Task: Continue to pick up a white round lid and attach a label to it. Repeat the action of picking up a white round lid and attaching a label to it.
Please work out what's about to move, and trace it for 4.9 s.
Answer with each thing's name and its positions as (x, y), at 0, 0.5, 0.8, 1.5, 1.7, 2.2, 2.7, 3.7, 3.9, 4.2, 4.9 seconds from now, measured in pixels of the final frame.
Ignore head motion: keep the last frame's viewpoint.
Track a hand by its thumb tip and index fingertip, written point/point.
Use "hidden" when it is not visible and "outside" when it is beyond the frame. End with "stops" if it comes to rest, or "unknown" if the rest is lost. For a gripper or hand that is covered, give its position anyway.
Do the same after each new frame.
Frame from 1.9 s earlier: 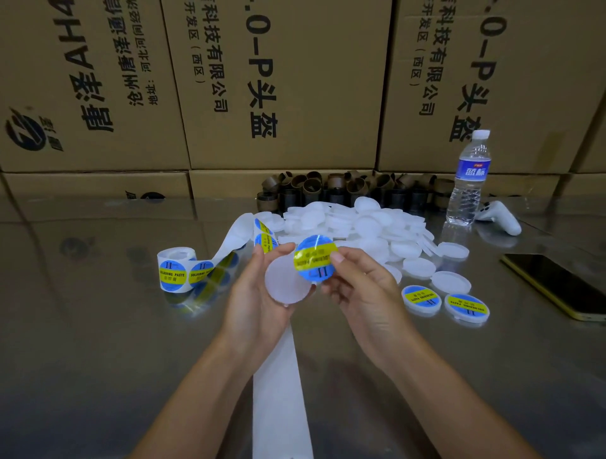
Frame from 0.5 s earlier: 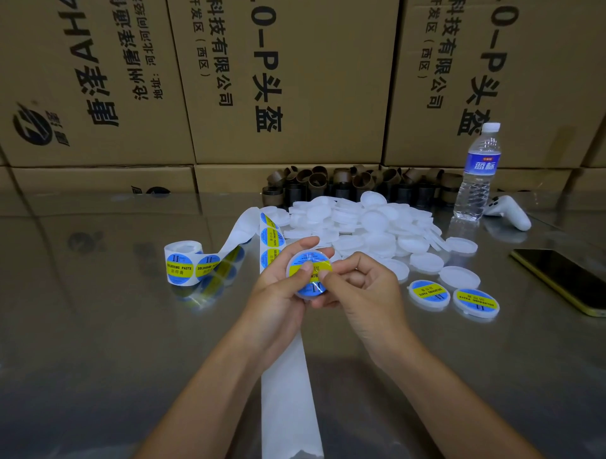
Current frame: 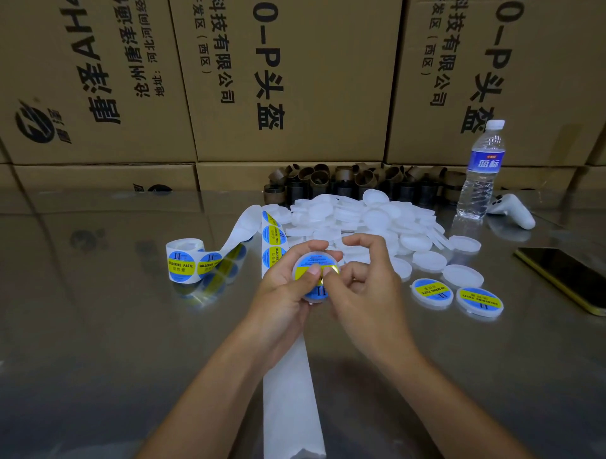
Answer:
white round lid: (315, 276) (315, 269) (318, 269) (332, 268) (335, 266) (327, 261) (320, 259) (401, 288) stops
white round lid: hidden hidden hidden hidden hidden hidden hidden (311, 275) (311, 275) (309, 274) (324, 267)
round blue and yellow label: (315, 275) (315, 269) (318, 268) (332, 268) (335, 266) (327, 261) (320, 259) (401, 285) stops
left hand: (321, 264)/(328, 245) (318, 259)/(325, 235) (315, 252)/(328, 232) (322, 261)/(328, 263) (338, 270)/(333, 261) (320, 259)/(326, 257) (309, 252)/(320, 254) (285, 253)/(296, 246) (283, 255)/(293, 245) (281, 253)/(289, 242) (295, 253)/(303, 251)
right hand: (325, 269)/(337, 246) (327, 253)/(317, 273) (328, 253)/(320, 275) (341, 245)/(326, 265) (347, 242)/(330, 260) (334, 255)/(340, 251) (331, 257)/(332, 249) (426, 278)/(436, 280) (359, 269)/(358, 253) (315, 279)/(312, 258) (342, 256)/(327, 260)

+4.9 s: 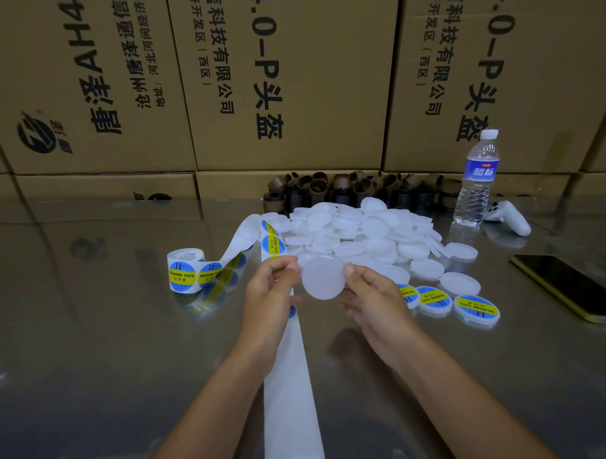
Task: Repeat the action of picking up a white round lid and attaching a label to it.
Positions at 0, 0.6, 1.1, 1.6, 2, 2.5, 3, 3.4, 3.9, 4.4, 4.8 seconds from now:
white round lid: (323, 277) (285, 275) (279, 274) (257, 279) (277, 289) (282, 287) hidden hidden hidden (248, 279) (288, 283)
label roll with backing strip: (290, 339) (290, 339) (292, 338) (319, 301) (313, 309) (306, 314) (303, 314) (298, 317) (298, 315) (292, 346) (292, 346)
round blue and yellow label: (292, 310) (292, 310) (292, 310) (311, 264) (301, 273) (311, 282) (311, 287) (306, 296) (308, 296) (338, 246) (310, 262)
left hand: (295, 264)/(303, 261) (285, 255)/(293, 253) (281, 253)/(284, 243) (262, 259)/(261, 248) (295, 262)/(301, 265) (307, 274)/(315, 267) (299, 263)/(317, 269) (301, 274)/(308, 278) (294, 270)/(303, 271) (256, 260)/(254, 256) (266, 245)/(300, 249)
right hand: (341, 266)/(326, 270) (309, 298)/(309, 294) (282, 314)/(292, 300) (307, 281)/(323, 246) (301, 288)/(315, 243) (314, 276)/(311, 257) (314, 281)/(315, 272) (318, 289)/(315, 285) (323, 288)/(317, 293) (352, 254)/(348, 246) (319, 259)/(320, 263)

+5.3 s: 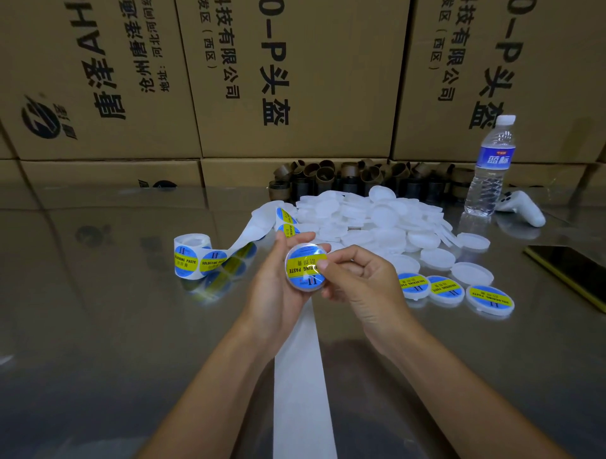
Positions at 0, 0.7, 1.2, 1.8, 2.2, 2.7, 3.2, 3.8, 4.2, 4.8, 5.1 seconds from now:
white round lid: (307, 267) (310, 265) (309, 265) (311, 268) (319, 267) (324, 261) (331, 256) (320, 255) (413, 250) hidden hidden
round blue and yellow label: (307, 267) (310, 265) (309, 265) (311, 267) (319, 267) (324, 261) (331, 256) (320, 255) (412, 250) hidden hidden
left hand: (282, 231)/(317, 239) (316, 254)/(322, 234) (314, 254)/(322, 237) (310, 247)/(324, 238) (315, 247)/(329, 236) (318, 249)/(329, 254) (331, 266)/(333, 253) (309, 248)/(324, 247) (307, 248)/(313, 242) (309, 257)/(317, 250) (309, 259)/(318, 250)
right hand: (315, 261)/(323, 265) (319, 261)/(327, 265) (318, 260)/(323, 262) (322, 258)/(340, 268) (325, 244)/(318, 264) (322, 249)/(332, 249) (342, 237)/(345, 248) (329, 251)/(332, 235) (421, 246)/(422, 232) (445, 262)/(452, 247) (418, 279)/(399, 269)

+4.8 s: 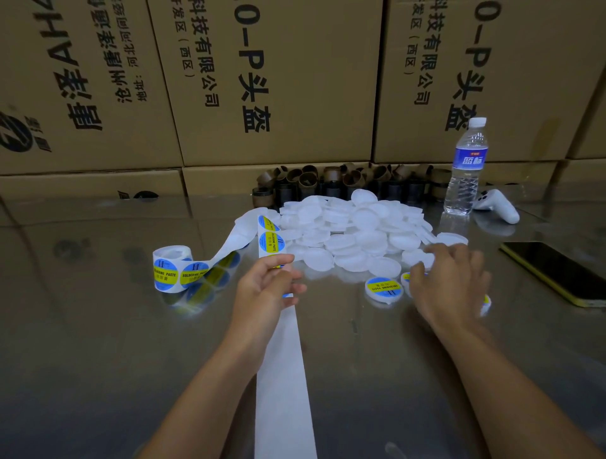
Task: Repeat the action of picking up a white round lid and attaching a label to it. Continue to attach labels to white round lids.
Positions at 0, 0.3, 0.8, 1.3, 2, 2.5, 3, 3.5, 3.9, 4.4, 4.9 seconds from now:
white round lid: (383, 291) (383, 291) (385, 299) (388, 305) stops
white round lid: (384, 268) (384, 268) (384, 268) (387, 276) (321, 257) (291, 280) (265, 276) (260, 279) (264, 280) (258, 284) (273, 298)
label roll with backing strip: (284, 326) (284, 326) (284, 326) (284, 326) (284, 326) (284, 326) (284, 326) (301, 335) (306, 336) (318, 312) (312, 313)
round blue and yellow label: (383, 288) (383, 288) (385, 297) (388, 303) stops
round blue and yellow label: hidden hidden hidden hidden hidden hidden (284, 293) (297, 311) (301, 310) (313, 278) (305, 278)
left hand: (290, 265)/(297, 257) (290, 267)/(298, 257) (291, 266)/(299, 259) (290, 266)/(299, 259) (289, 257)/(301, 256) (290, 258)/(304, 259) (268, 253)/(275, 246) (267, 254)/(270, 249) (270, 254)/(275, 249) (261, 261)/(266, 251) (288, 262)/(297, 267)
right hand: (424, 263)/(430, 248) (399, 280)/(381, 272) (404, 284)/(382, 270) (406, 281)/(388, 270) (337, 254)/(327, 255) (306, 272)/(306, 274) (295, 296)/(280, 281) (287, 306)/(293, 291) (295, 301)/(305, 297) (307, 275)/(313, 256) (297, 279)/(301, 259)

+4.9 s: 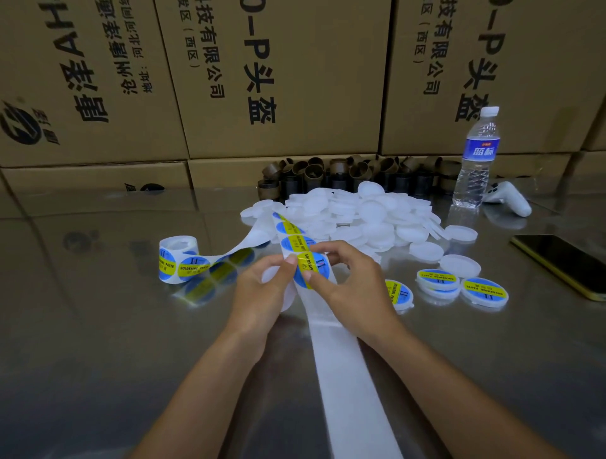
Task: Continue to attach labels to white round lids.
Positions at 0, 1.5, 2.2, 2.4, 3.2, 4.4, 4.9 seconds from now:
white round lid: (279, 286) (260, 276) (288, 271) (289, 272) (293, 274) (300, 274) (300, 266)
round blue and yellow label: (311, 269) (330, 227) (291, 265) (290, 268) (293, 272) (300, 273) (300, 265)
left hand: (294, 253)/(303, 258) (283, 253)/(280, 260) (260, 233)/(301, 241) (261, 231)/(298, 242) (271, 234)/(305, 238) (299, 251)/(319, 237) (295, 246)/(311, 251)
right hand: (303, 270)/(307, 250) (344, 228)/(343, 229) (296, 258)/(305, 256) (293, 262)/(303, 258) (296, 264)/(308, 263) (304, 249)/(311, 267) (301, 259)/(302, 263)

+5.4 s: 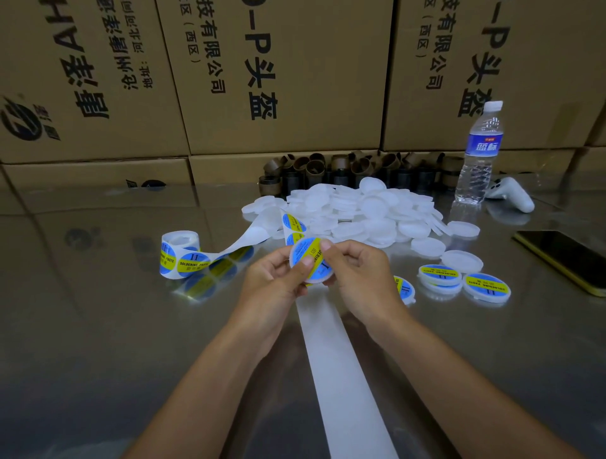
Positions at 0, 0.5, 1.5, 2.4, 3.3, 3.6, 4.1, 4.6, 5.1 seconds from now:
white round lid: (312, 259) (309, 254) (384, 238) hidden (406, 265) stops
white round lid: hidden hidden (362, 255) (358, 254) (319, 238) (296, 259) (281, 261) (275, 262) (274, 265)
label roll with backing strip: (318, 310) (318, 310) (318, 310) (318, 310) (318, 310) (318, 310) (318, 310) (299, 302) (332, 274)
round blue and yellow label: (312, 259) (309, 254) (383, 238) hidden (406, 263) stops
left hand: (314, 256)/(317, 246) (310, 255)/(313, 245) (291, 245)/(296, 239) (290, 247)/(297, 240) (287, 248)/(297, 239) (276, 232)/(299, 235) (283, 245)/(288, 233) (279, 247)/(284, 237) (278, 249)/(281, 236)
right hand: (321, 238)/(317, 259) (320, 242)/(325, 244) (394, 239)/(397, 224) (359, 255)/(356, 235) (336, 235)/(324, 235) (316, 249)/(307, 254) (321, 266)/(319, 255) (304, 271)/(315, 242) (340, 237)/(344, 217)

